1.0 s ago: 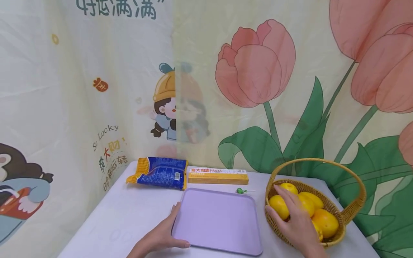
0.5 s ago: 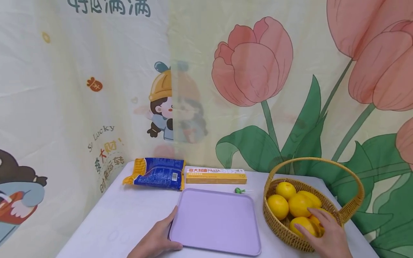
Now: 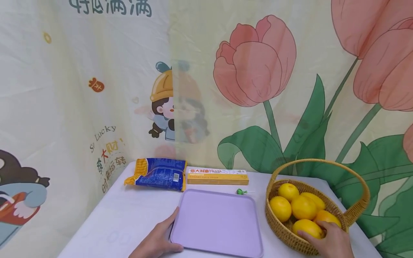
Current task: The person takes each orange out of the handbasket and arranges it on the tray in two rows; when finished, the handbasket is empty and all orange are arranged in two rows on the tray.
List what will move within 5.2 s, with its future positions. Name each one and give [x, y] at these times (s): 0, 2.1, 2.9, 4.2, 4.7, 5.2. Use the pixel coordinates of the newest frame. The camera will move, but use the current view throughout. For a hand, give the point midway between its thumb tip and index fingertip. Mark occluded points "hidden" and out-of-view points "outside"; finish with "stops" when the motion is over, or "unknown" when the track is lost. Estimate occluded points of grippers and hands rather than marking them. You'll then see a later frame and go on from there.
yellow orange: [304, 208] [303, 208] [303, 199] [197, 195] stops
right hand: [307, 230] [302, 204] [302, 191] [193, 191] [192, 192] [195, 188]

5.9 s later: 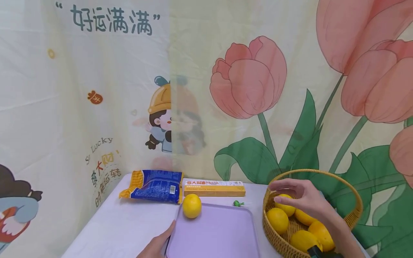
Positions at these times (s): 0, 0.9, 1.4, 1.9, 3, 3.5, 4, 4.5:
yellow orange: [285, 206] [285, 205] [285, 205] [291, 198] [219, 207] [214, 207] stops
right hand: [271, 192] [281, 198] [280, 201] [291, 192] [216, 204] [210, 201] stops

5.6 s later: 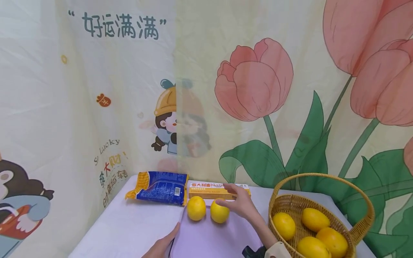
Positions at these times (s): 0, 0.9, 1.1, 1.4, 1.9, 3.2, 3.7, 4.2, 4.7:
yellow orange: [283, 226] [283, 226] [283, 226] [283, 225] [283, 225] [245, 217] [243, 215] stops
right hand: [218, 196] [282, 203] [280, 210] [279, 216] [279, 218] [242, 208] [240, 207] stops

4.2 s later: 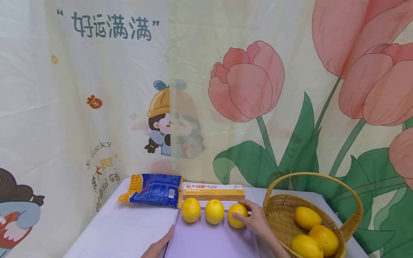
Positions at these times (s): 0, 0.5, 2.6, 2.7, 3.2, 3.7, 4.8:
yellow orange: [308, 219] [308, 219] [298, 214] [294, 212] [283, 210] [277, 211] [279, 212]
right hand: [234, 208] [232, 208] [299, 195] [295, 195] [287, 200] [277, 204] [276, 203]

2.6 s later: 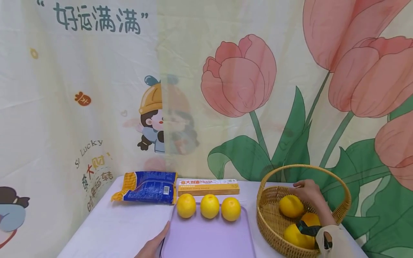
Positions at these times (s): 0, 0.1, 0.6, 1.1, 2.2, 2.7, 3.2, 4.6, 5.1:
yellow orange: [291, 206] [287, 205] [276, 203] [271, 204] [273, 205] [234, 229] [188, 238] [179, 244] [179, 243]
right hand: [292, 188] [288, 188] [281, 193] [271, 197] [270, 197] [231, 221] [185, 232] [175, 236] [211, 216]

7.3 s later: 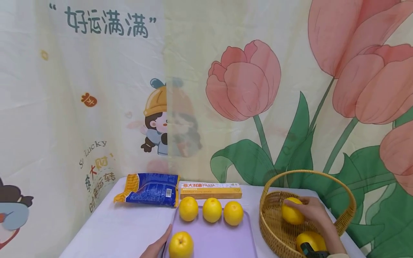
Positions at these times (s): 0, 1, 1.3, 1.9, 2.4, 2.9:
deep yellow orange: [294, 211] [224, 236] [213, 245] stops
right hand: [290, 201] [215, 233] [206, 241] [205, 242] [204, 241] [222, 223]

